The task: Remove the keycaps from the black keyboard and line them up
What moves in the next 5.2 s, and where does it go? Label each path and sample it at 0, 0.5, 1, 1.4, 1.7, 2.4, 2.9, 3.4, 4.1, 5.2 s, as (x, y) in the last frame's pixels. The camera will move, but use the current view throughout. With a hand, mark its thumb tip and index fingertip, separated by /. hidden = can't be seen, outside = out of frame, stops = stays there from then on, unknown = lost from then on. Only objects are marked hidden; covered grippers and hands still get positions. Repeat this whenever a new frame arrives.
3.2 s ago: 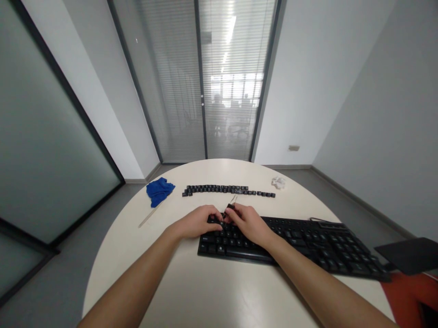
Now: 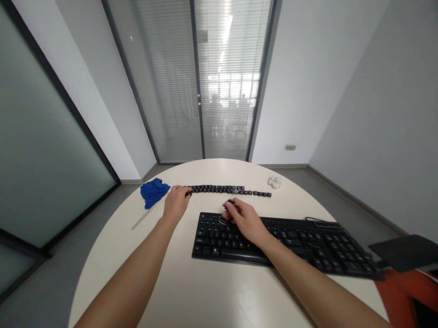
wire keycap puller: (230, 202) (226, 211) (228, 213) (228, 212) (231, 209) (230, 210) (231, 207) (232, 206) (235, 203) (238, 199)
left hand: (189, 196)/(192, 191) (208, 204)/(210, 199) (218, 228)/(223, 223) (221, 232)/(224, 227) (223, 230)/(224, 227) (224, 228)/(222, 226) (224, 226)/(224, 216) (226, 225)/(224, 218) (226, 224)/(227, 220) (224, 221)/(230, 214)
right hand: (226, 203)/(225, 210) (223, 215)/(225, 224) (225, 221)/(226, 225) (225, 219)/(231, 226) (226, 214)/(229, 222) (227, 214)/(227, 221) (229, 211)/(227, 216) (228, 209)/(228, 214) (230, 206)/(230, 212) (233, 200)/(232, 205)

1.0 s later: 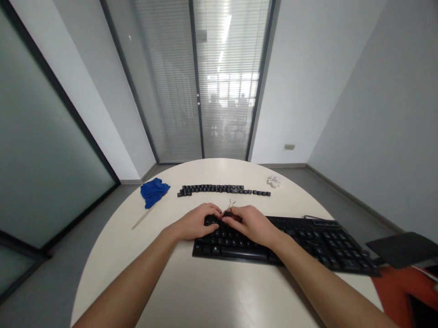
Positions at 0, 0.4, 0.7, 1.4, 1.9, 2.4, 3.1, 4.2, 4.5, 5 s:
wire keycap puller: (228, 212) (228, 211) (231, 208) (230, 209) (231, 206) (232, 204) (235, 202) stops
black keycap: hidden hidden hidden hidden hidden hidden (228, 216) (229, 214) (224, 205) (201, 193)
left hand: (218, 226)/(223, 221) (222, 230)/(224, 225) (223, 229)/(225, 226) (224, 226)/(222, 225) (224, 224)/(224, 215) (226, 224)/(224, 217) (226, 222)/(227, 219) (224, 220)/(230, 213) (219, 209)/(223, 205) (202, 195)/(203, 193)
right hand: (225, 220)/(227, 224) (225, 217)/(231, 225) (226, 213)/(229, 221) (227, 213)/(227, 220) (229, 210)/(227, 215) (228, 208)/(228, 213) (230, 205)/(230, 211) (233, 199)/(231, 204) (232, 200)/(232, 205) (232, 202)/(232, 208)

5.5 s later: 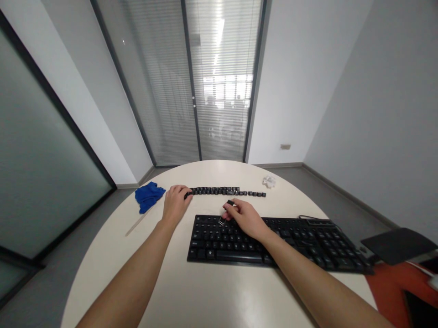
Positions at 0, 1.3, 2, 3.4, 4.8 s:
wire keycap puller: (231, 203) (230, 203) (223, 215) (231, 211) (232, 207)
left hand: (191, 196)/(192, 193) (190, 198)/(190, 195) (210, 210)/(213, 211) (220, 231)/(223, 224) (216, 213)/(217, 210)
right hand: (225, 205)/(226, 211) (225, 205)/(226, 213) (221, 221)/(225, 227) (226, 216)/(224, 218) (227, 211)/(233, 220)

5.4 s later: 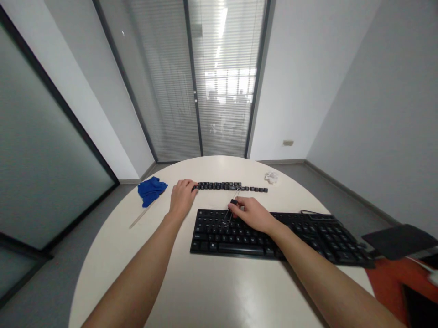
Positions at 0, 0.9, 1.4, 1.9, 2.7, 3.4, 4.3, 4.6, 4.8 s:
wire keycap puller: (233, 202) (233, 203) (235, 203) (231, 213) (237, 208) (241, 205) (242, 200) stops
left hand: (197, 190)/(199, 186) (195, 193)/(197, 189) (204, 193)/(205, 188) (221, 226)/(225, 215) (229, 229)/(230, 222) (233, 228)/(234, 221) (233, 216)/(233, 211) (231, 220)/(233, 211) (229, 219)/(236, 208)
right hand: (229, 205)/(235, 214) (229, 205)/(235, 214) (233, 205)/(232, 209) (231, 219)/(230, 221) (234, 214)/(232, 215) (234, 210)/(235, 212) (236, 204)/(234, 207) (235, 203)/(234, 204) (235, 204)/(233, 202)

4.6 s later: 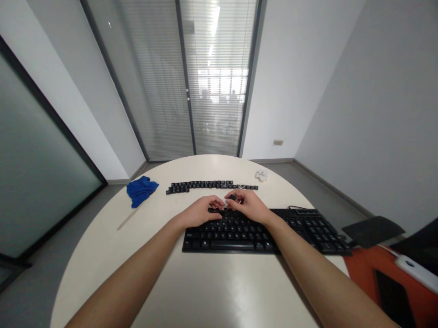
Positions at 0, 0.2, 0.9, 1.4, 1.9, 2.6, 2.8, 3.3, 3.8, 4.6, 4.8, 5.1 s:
black keycap: hidden hidden hidden (223, 209) (215, 209) (212, 209) (206, 190) (193, 187) stops
left hand: (222, 217)/(225, 208) (221, 217)/(227, 206) (220, 215)/(225, 211) (221, 214)/(223, 208) (211, 210)/(218, 211) (213, 213)/(215, 210) (205, 193)/(207, 189) (194, 190)/(196, 187) (190, 192)/(194, 188) (190, 192)/(194, 187) (189, 192)/(193, 187) (193, 192)/(196, 186)
right hand: (227, 201)/(225, 201) (226, 201)/(225, 200) (227, 199)/(225, 199) (227, 198)/(223, 199) (232, 190)/(228, 193) (231, 191)/(229, 194) (230, 192)/(228, 196) (229, 193)/(227, 197) stops

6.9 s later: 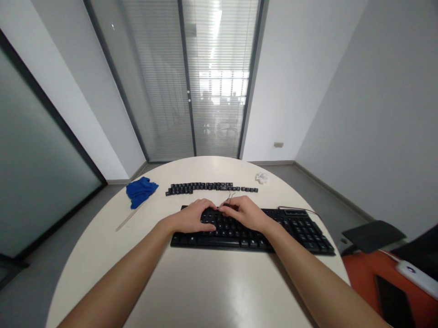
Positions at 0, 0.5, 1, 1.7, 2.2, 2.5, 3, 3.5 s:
wire keycap puller: (225, 205) (228, 203) (227, 202) (231, 200) (233, 198) (233, 201) stops
black keycap: hidden hidden hidden (222, 216) (213, 197) (197, 184) (196, 190) (195, 191)
left hand: (213, 228)/(217, 211) (219, 223)/(220, 218) (221, 223)/(222, 212) (222, 220)/(225, 217) (213, 200)/(218, 195) (198, 183)/(200, 180) (198, 192)/(200, 189) (196, 192)/(198, 190)
right hand: (221, 209)/(220, 213) (223, 207)/(221, 211) (223, 205)/(222, 210) (223, 201)/(227, 211) (225, 197)/(229, 208) (228, 196)/(233, 210) stops

